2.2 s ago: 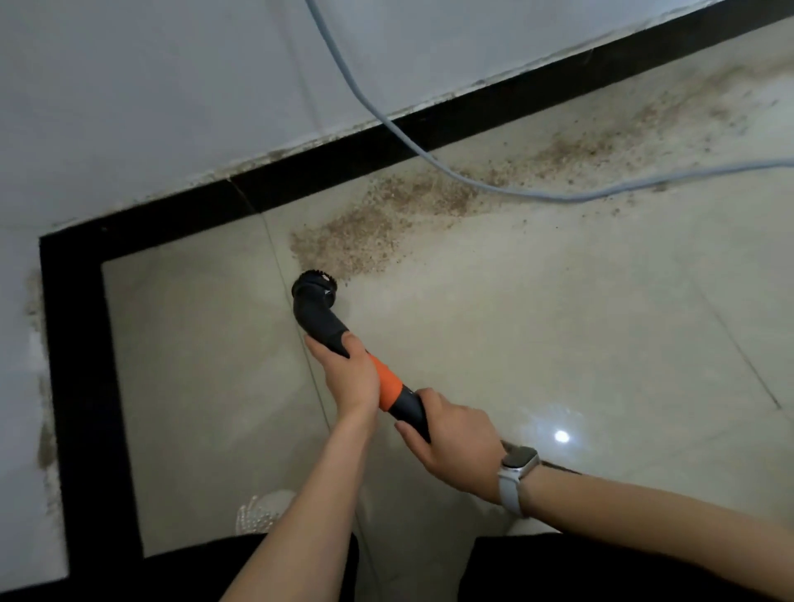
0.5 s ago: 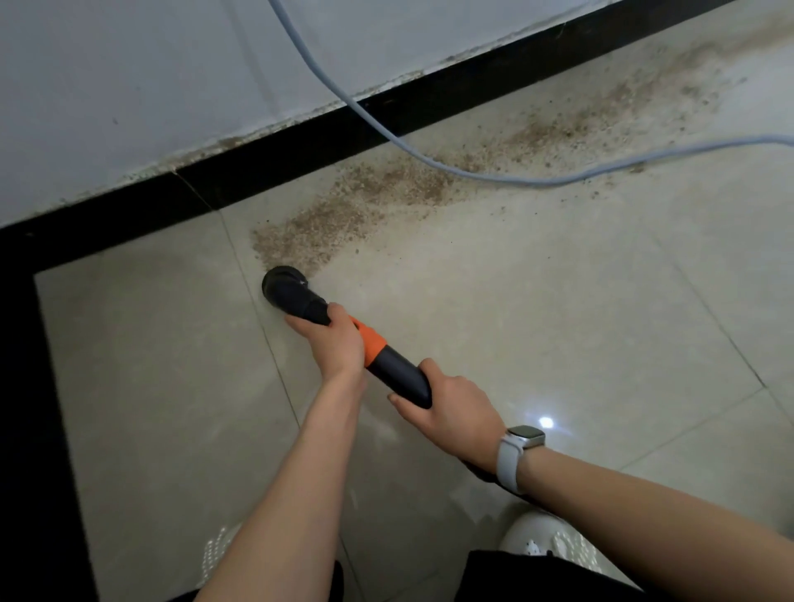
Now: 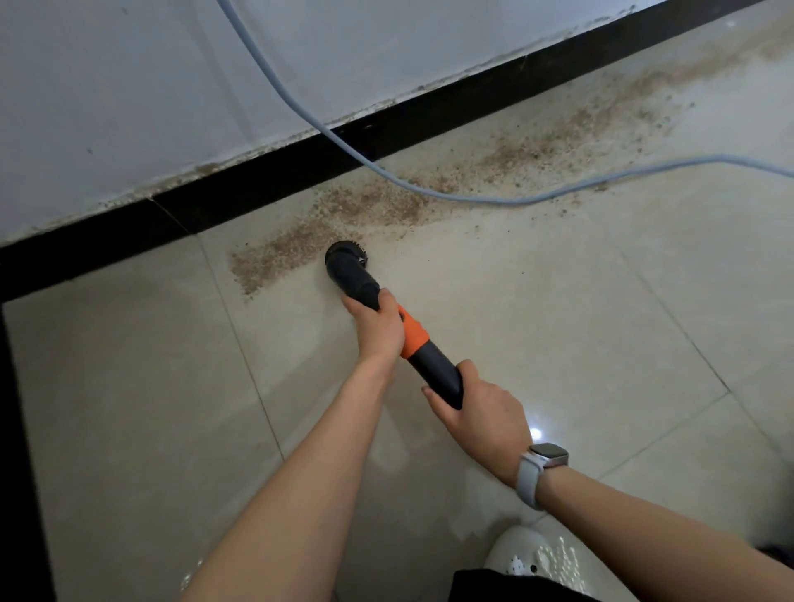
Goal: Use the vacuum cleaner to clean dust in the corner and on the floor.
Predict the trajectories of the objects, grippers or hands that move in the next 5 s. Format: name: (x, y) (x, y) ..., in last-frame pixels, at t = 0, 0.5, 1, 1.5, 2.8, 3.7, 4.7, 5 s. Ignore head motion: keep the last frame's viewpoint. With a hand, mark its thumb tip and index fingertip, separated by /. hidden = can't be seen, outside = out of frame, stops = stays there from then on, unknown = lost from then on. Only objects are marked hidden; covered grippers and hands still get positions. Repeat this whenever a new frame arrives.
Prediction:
black and orange vacuum hose handle with round brush: (409, 333) (311, 364) (377, 323) (381, 294) (291, 333) (71, 331) (255, 258) (312, 240)
left hand: (388, 287)/(352, 288) (273, 334)/(256, 344) (345, 288)/(319, 294) (348, 258)/(322, 265) (258, 299)/(270, 319) (30, 306)/(57, 325) (240, 242)/(249, 255) (298, 221)/(303, 230)
right hand: (423, 383)/(457, 380) (341, 407)/(366, 386) (393, 371)/(425, 367) (397, 345)/(429, 341) (305, 379)/(337, 369) (96, 370)/(133, 354) (274, 296)/(302, 284) (334, 279)/(359, 272)

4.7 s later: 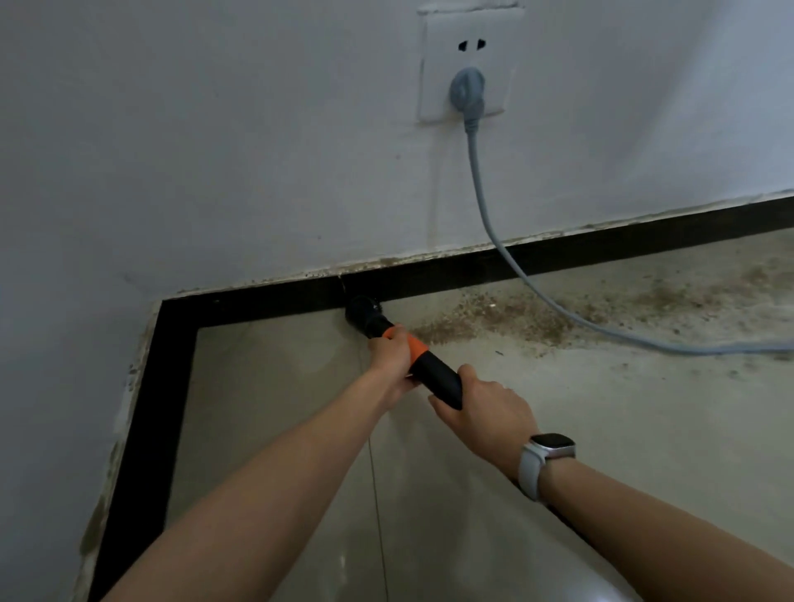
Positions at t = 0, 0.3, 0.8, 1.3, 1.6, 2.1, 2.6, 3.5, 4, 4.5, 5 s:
black and orange vacuum hose handle with round brush: (412, 348) (467, 344) (522, 342) (533, 344) (449, 390) (430, 418) (444, 416) (489, 403) (510, 387) (393, 389) (456, 383)
left hand: (400, 329)/(399, 339) (456, 323)/(453, 329) (511, 317)/(499, 326) (519, 318)/(499, 324) (433, 367)/(408, 367) (418, 394)/(396, 396) (448, 399)/(439, 402) (495, 389)/(473, 393) (520, 376)/(496, 376) (401, 378)/(397, 382) (464, 372)/(450, 376)
right hand: (428, 391)/(455, 387) (485, 389)/(511, 389) (533, 390)/(564, 395) (541, 399)/(572, 406) (468, 458)/(500, 457) (449, 487)/(480, 486) (459, 490)/(485, 492) (504, 476)/(535, 483) (520, 463)/(551, 473) (406, 456)/(435, 455) (468, 451)/(498, 456)

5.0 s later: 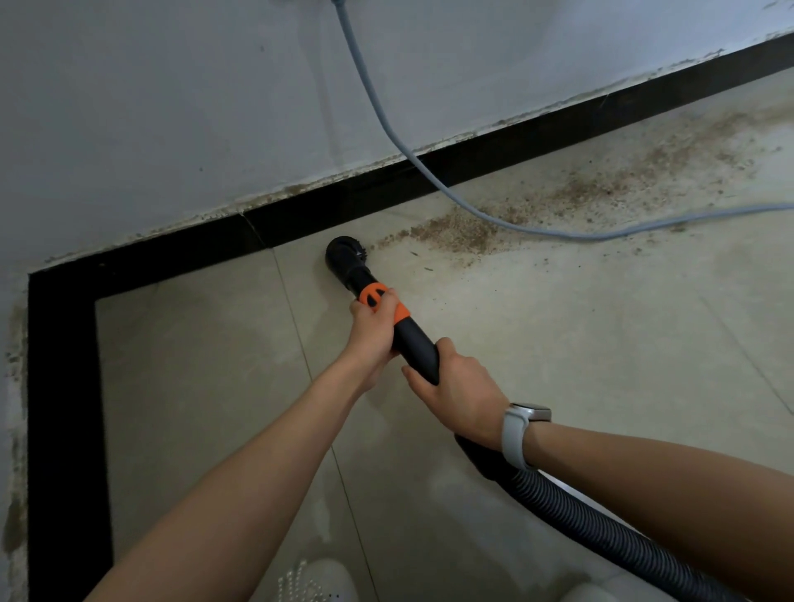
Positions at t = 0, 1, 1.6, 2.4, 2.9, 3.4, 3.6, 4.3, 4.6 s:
black and orange vacuum hose handle with round brush: (385, 304) (457, 270) (452, 253) (401, 335) (493, 361) (423, 401) (433, 435) (438, 412) (518, 337)
left hand: (392, 292)/(382, 300) (469, 265)/(453, 268) (462, 246)/(449, 250) (409, 323)/(399, 330) (500, 347)/(478, 349) (378, 388)/(386, 395) (340, 425)/(296, 395) (359, 450)/(309, 393) (365, 432)/(318, 385)
right hand: (402, 365)/(432, 364) (468, 331)/(496, 337) (462, 310)/(491, 313) (428, 401)/(459, 396) (516, 434)/(546, 431) (453, 448)/(476, 439) (475, 474)/(492, 461) (486, 454)/(491, 431) (543, 392)/(557, 383)

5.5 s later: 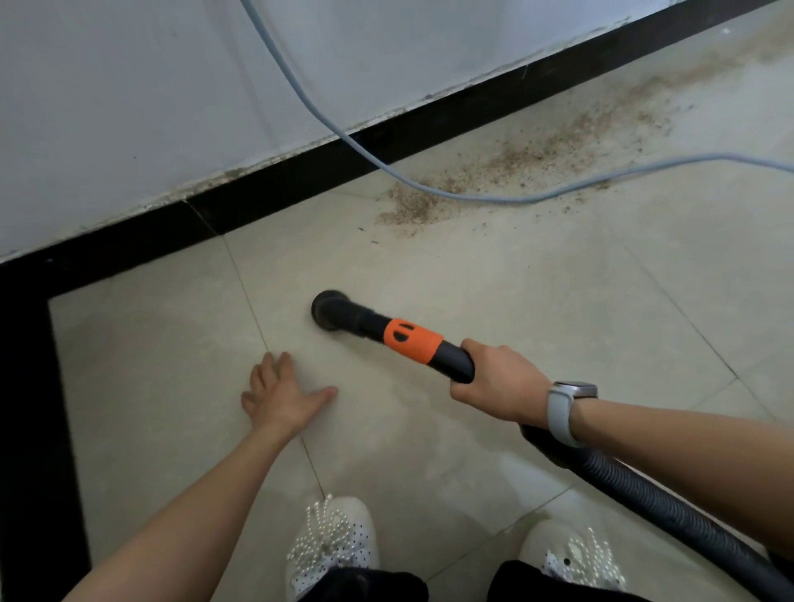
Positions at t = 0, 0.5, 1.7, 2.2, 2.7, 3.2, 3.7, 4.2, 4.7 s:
black and orange vacuum hose handle with round brush: (413, 340) (552, 298) (421, 283) (420, 299) (471, 282) (431, 261) (445, 266) (415, 245) (459, 247)
left hand: (333, 384)/(280, 351) (407, 382)/(385, 319) (349, 303)/(358, 316) (429, 287)/(373, 263) (480, 279)/(483, 280) (437, 259)/(439, 265) (456, 261)/(458, 269) (433, 246)/(411, 253) (474, 251)/(447, 255)
right hand: (452, 382)/(458, 367) (565, 355)/(577, 351) (451, 321)/(464, 312) (445, 356)/(464, 349) (486, 339)/(511, 340) (445, 317)/(469, 317) (462, 320)/(485, 321) (428, 299)/(446, 303) (465, 304)/(486, 308)

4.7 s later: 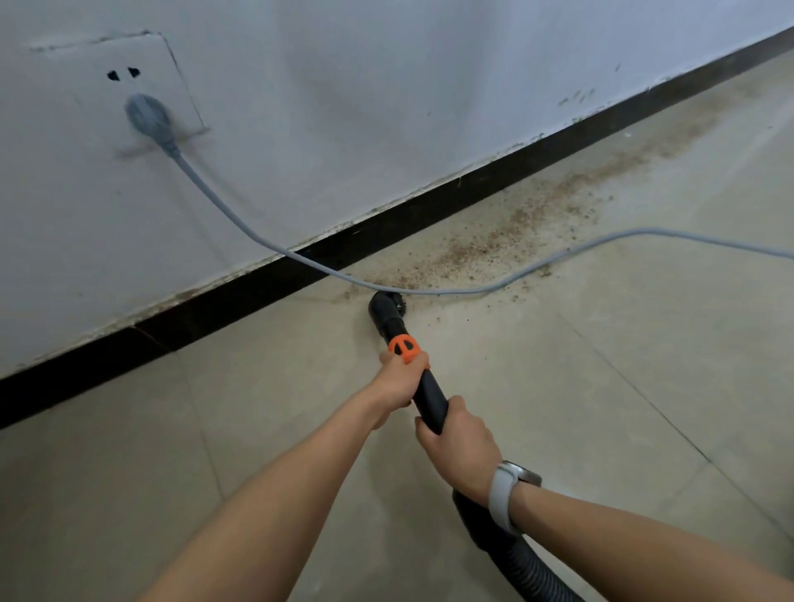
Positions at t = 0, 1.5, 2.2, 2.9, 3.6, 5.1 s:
black and orange vacuum hose handle with round brush: (408, 353) (371, 311) (363, 323) (414, 358) (468, 402) (533, 438)
left hand: (423, 355)/(400, 358) (383, 312)/(370, 316) (377, 321)/(358, 324) (432, 356)/(411, 361) (491, 401)/(475, 404) (430, 451)/(411, 401)
right hand: (417, 413)/(440, 416) (382, 364)/(404, 364) (375, 376)/(395, 375) (432, 421)/(450, 423) (485, 476)/(504, 476) (530, 466)/(560, 470)

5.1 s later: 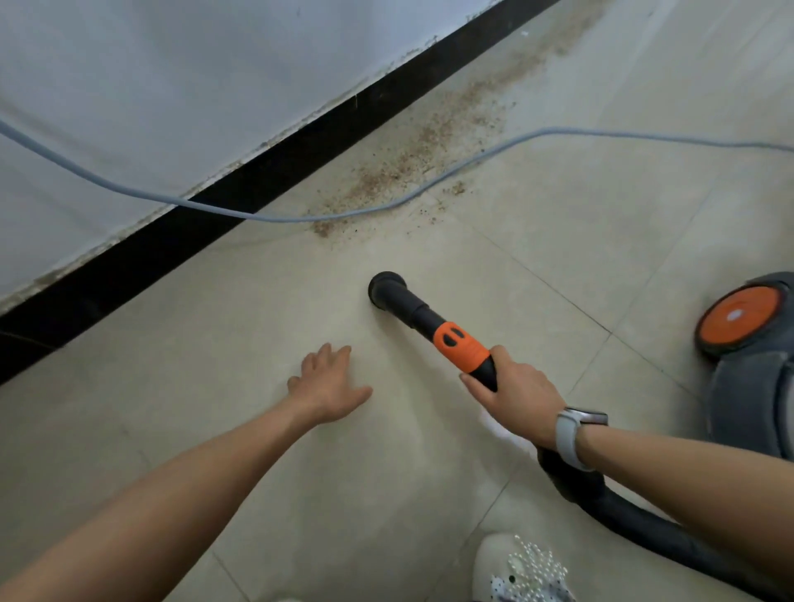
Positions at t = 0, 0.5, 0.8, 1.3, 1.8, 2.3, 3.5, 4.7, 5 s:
black and orange vacuum hose handle with round brush: (462, 348) (510, 391) (578, 422) (555, 417) (554, 378) (523, 320) (386, 167) (340, 247) (363, 195)
grey power cord: (357, 212) (357, 212) (357, 212) (357, 212) (357, 212) (357, 212) (349, 237) (362, 406) (366, 406)
left hand: (371, 383)/(345, 341) (385, 403)/(374, 344) (409, 397)/(401, 338) (391, 395)/(388, 336) (370, 396)/(370, 335) (399, 355)/(389, 323) (283, 243)/(285, 239) (326, 336)/(292, 303) (325, 332)/(294, 302)
right hand: (462, 373)/(489, 369) (511, 418)/(540, 417) (570, 450)/(599, 459) (550, 448)/(574, 445) (549, 407)/(577, 410) (525, 345)/(548, 347) (385, 190)/(406, 191) (362, 280)/(377, 272) (379, 228)/(394, 221)

